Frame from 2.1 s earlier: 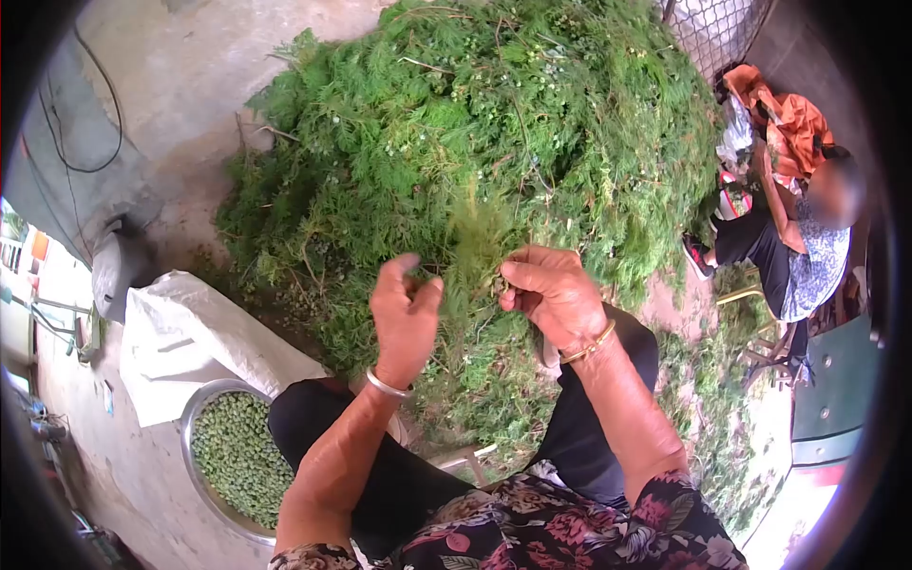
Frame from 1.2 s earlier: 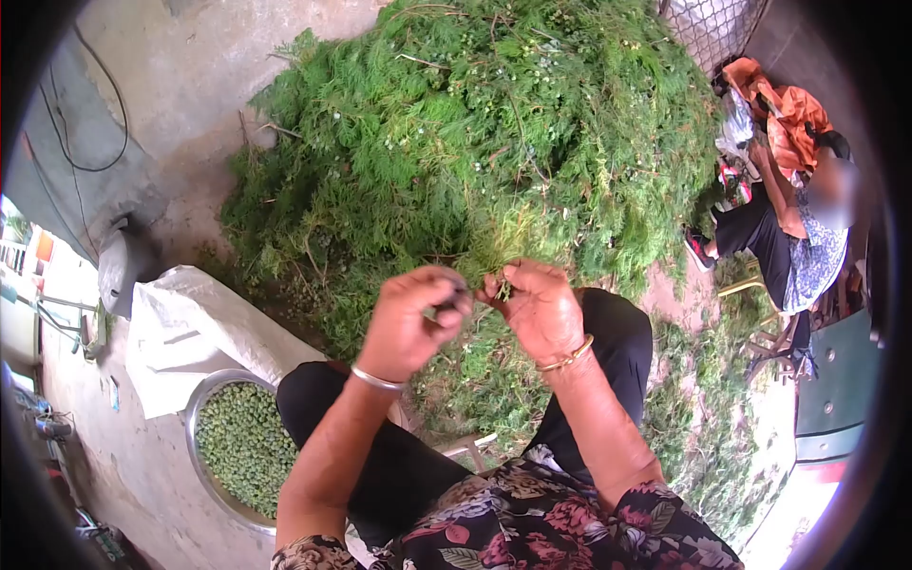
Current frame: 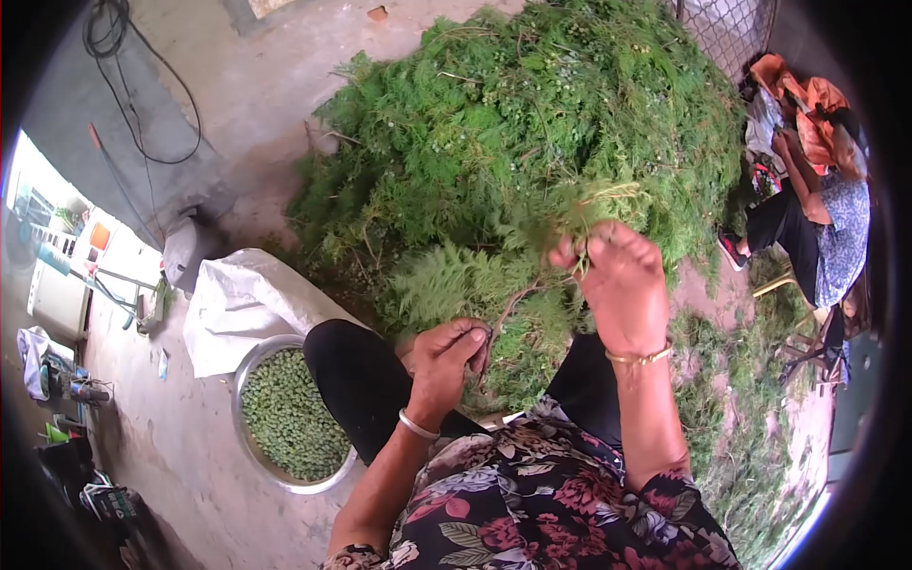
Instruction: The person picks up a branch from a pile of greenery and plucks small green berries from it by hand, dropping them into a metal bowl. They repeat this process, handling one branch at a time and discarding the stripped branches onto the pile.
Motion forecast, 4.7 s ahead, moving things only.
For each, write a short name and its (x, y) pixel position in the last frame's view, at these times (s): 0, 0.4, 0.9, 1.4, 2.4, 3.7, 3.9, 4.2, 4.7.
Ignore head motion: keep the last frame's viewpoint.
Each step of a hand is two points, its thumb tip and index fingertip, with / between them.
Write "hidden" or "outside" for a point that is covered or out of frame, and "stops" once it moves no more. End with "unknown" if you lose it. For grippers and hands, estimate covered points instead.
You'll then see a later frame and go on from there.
green cypress branch: (516, 278) (541, 299) (528, 278) (544, 273) hidden hidden hidden hidden hidden
green cypress sprig with berries: hidden hidden hidden hidden hidden (478, 238) (473, 217) (479, 198) (475, 196)
left hand: (479, 333)/(488, 336) (532, 352)/(536, 355) (516, 333)/(513, 309) (517, 332)/(513, 298) (420, 254)/(422, 261) (479, 213)/(477, 227) (453, 183)/(471, 207) (447, 185)/(464, 199) (457, 200)/(449, 192)
right hand: (595, 242)/(586, 245) (545, 353)/(539, 343) (540, 390)/(534, 372) (544, 398)/(542, 380) (648, 248)/(650, 239) (492, 224)/(478, 202) (484, 219)/(473, 207) (482, 206)/(474, 203) (484, 198)/(503, 206)

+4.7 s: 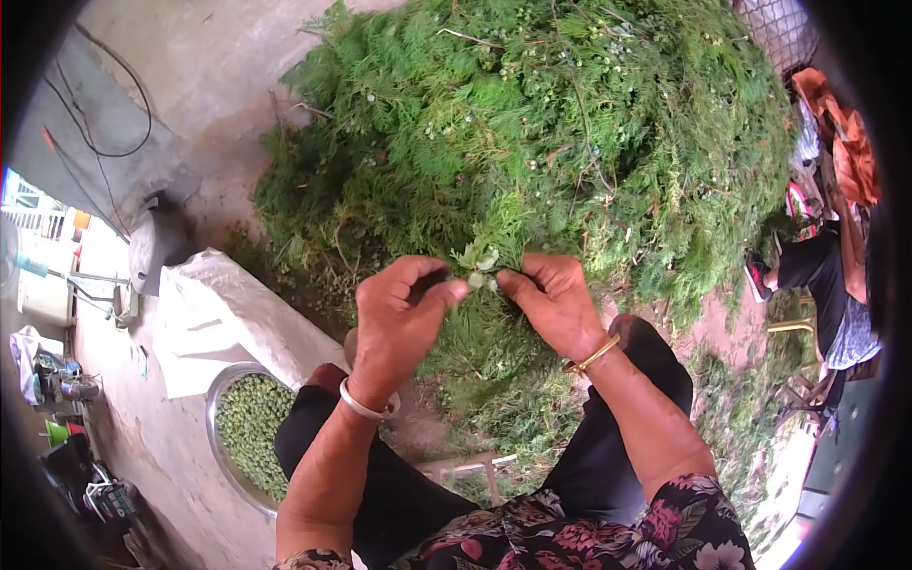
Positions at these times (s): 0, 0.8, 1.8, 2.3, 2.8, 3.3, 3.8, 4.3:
green cypress sprig with berries: (487, 278) (474, 281) (484, 282) (495, 287) (480, 293) (499, 284) (488, 277) (507, 282)
handful of green berries: hidden hidden hidden (417, 294) (393, 288) (369, 282) hidden hidden
left hand: (456, 288)/(444, 269) (444, 297)/(425, 294) (459, 291)/(458, 282) (407, 253)/(420, 269) (445, 300)/(456, 300) (360, 252)/(375, 260) (482, 298)/(482, 299) (474, 325)/(478, 313)
right hand: (502, 277)/(531, 295) (499, 296)/(524, 308) (499, 298)/(532, 310) (510, 291)/(547, 303) (499, 304)/(524, 312) (509, 291)/(548, 303) (505, 295)/(532, 307) (518, 290)/(544, 300)

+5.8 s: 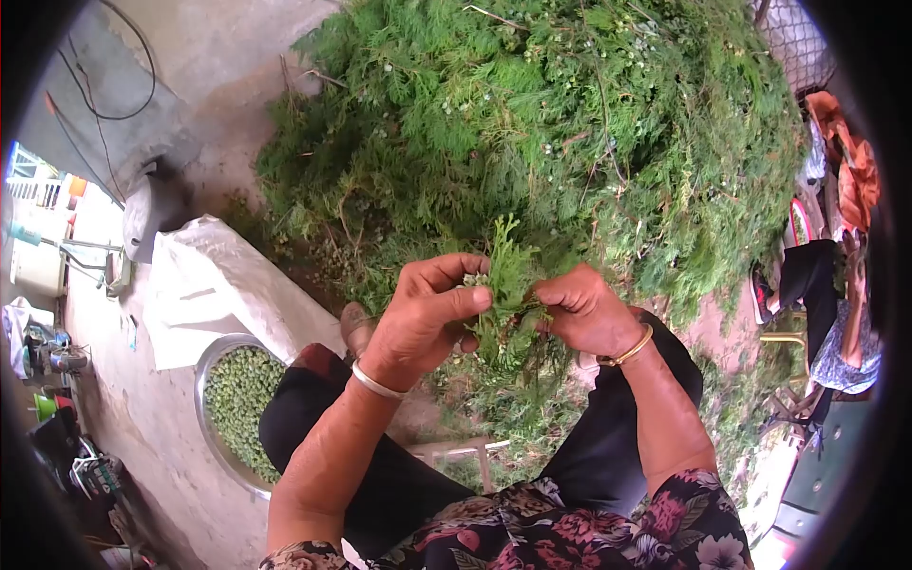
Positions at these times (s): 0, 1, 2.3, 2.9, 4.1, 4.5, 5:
green cypress sprig with berries: (509, 296) (487, 293) (508, 303) (495, 279) (518, 265) (520, 267) (553, 257)
handful of green berries: hidden hidden hidden (391, 273) (493, 344) (446, 323) (376, 290)
left hand: (487, 288)/(493, 269) (453, 266)/(457, 255) (489, 287)/(494, 292) (397, 240)/(393, 232) (516, 309)/(516, 308) (523, 323)/(519, 341) (377, 256)/(390, 251)
right hand: (525, 318)/(554, 311) (508, 300)/(528, 303) (524, 321)/(536, 320) (515, 284)/(541, 296) (537, 256)/(548, 266) (544, 259)/(550, 263) (629, 201)/(620, 207)

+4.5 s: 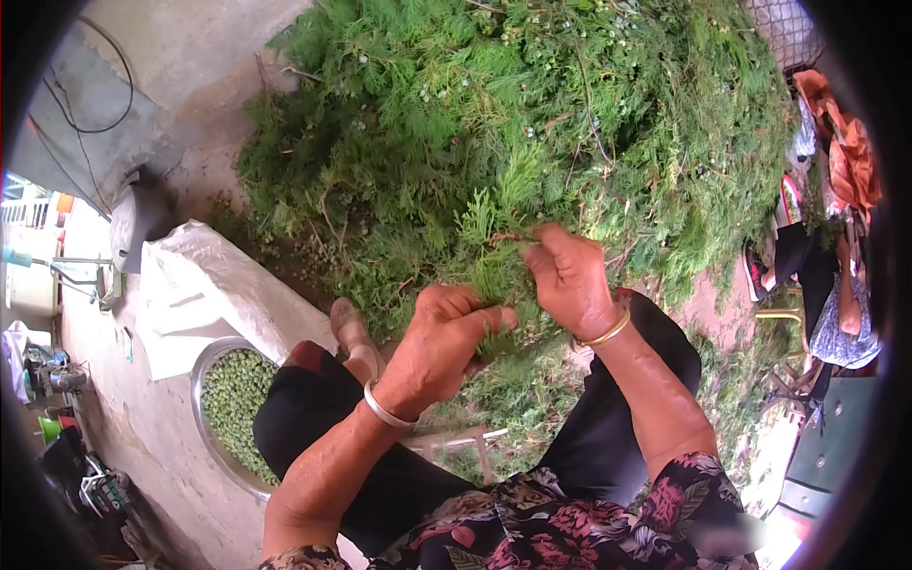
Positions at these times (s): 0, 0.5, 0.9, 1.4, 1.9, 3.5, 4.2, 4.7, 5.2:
green cypress sprig with berries: (502, 254) (537, 241) (550, 243) (530, 233) (544, 218) (494, 139) hidden hidden hidden
cypress branch with long curved stem: hidden hidden hidden hidden hidden hidden (498, 276) (507, 251) (566, 194)
handful of green berries: (427, 315) (352, 285) (207, 346) hidden hidden hidden hidden hidden hidden
left hand: (508, 311)/(504, 331) (351, 250)/(364, 245) (198, 321)/(204, 315) (202, 418)/(200, 422) (542, 331)/(513, 308) (518, 167)/(520, 157) (468, 281)/(470, 286) (509, 270)/(508, 271) (541, 314)/(524, 310)
right hand: (527, 243)/(534, 248) (614, 179)/(605, 186) (612, 190)/(609, 185) (594, 193)/(587, 186) (604, 192)/(598, 185) (581, 288)/(591, 278) (602, 297)/(600, 278) (597, 277)/(606, 266) (550, 256)/(575, 224)

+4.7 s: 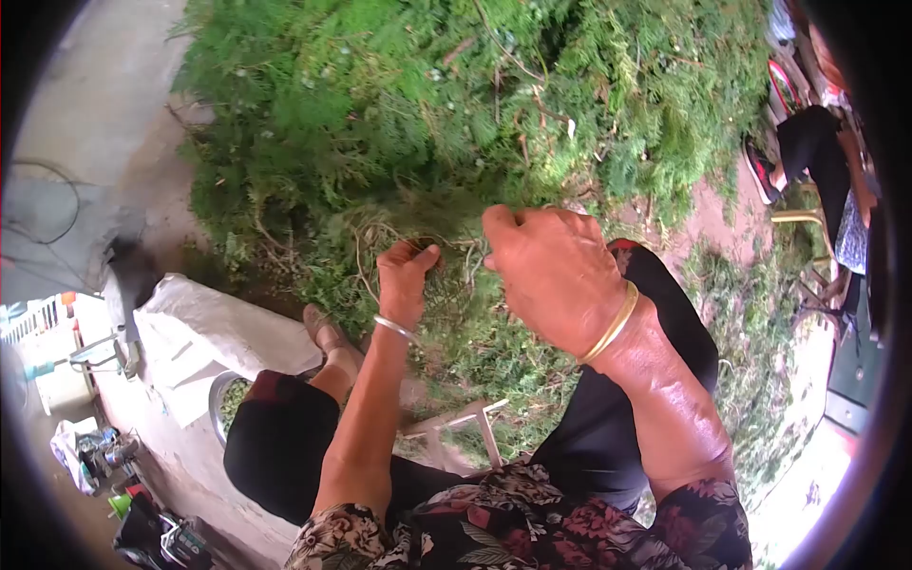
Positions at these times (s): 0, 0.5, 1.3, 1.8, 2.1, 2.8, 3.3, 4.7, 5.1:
cypress branch with long curved stem: (420, 228) (386, 170) (495, 168) (472, 183) (470, 196) (442, 208) (502, 172) (454, 196) (530, 191)
left hand: (434, 246)/(435, 248) (432, 321)/(408, 321) (247, 284)/(270, 264) (340, 384)/(348, 346) (446, 365)/(431, 315) (427, 329)/(428, 346) (341, 331)/(357, 337) (435, 367)/(441, 367) (404, 367)/(412, 370)
right hand: (502, 254)/(512, 236) (380, 268)/(427, 200) (565, 39)/(547, 87) (559, 40)/(516, 84) (590, 39)/(533, 63) (549, 42)/(509, 62) (618, 29)/(578, 59) (545, 25)/(522, 64) (615, 40)/(579, 61)

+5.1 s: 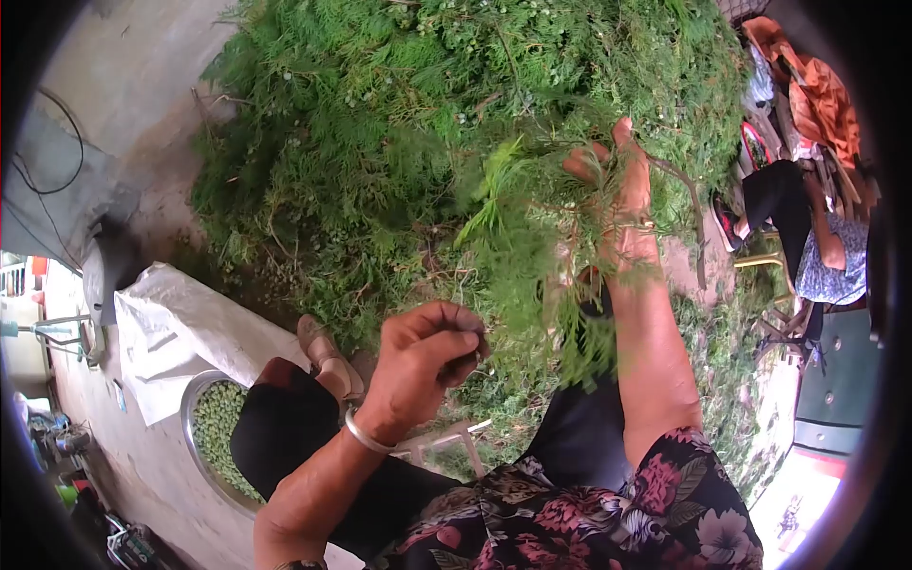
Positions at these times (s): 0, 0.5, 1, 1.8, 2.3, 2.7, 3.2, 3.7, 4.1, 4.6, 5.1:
cypress branch with long curved stem: (556, 214) (511, 215) (487, 228) (544, 199) (519, 178) (408, 254) (421, 315) (406, 382) (446, 409) (610, 263) hidden
handful of green berries: hidden (479, 353) (446, 332) (403, 302) (195, 388) hidden hidden hidden hidden hidden hidden
left hand: (476, 325)/(479, 330) (501, 312)/(502, 285) (540, 343)/(559, 324) (394, 267)/(405, 268) (178, 362)/(186, 359) (190, 446)/(169, 432) (446, 400)/(445, 371) (397, 453)/(392, 429) (373, 458)/(373, 445) (359, 461)/(372, 451) (316, 385)/(324, 377)
right hand: (628, 115)/(600, 126) (570, 105)/(558, 144) (567, 112)/(524, 146) (658, 112)/(617, 128) (597, 150)/(540, 190) (426, 283)/(445, 265) (459, 342)/(437, 312) (528, 469)/(544, 449) (447, 504)/(467, 491) (734, 302)/(723, 297) (779, 383)/(767, 373)

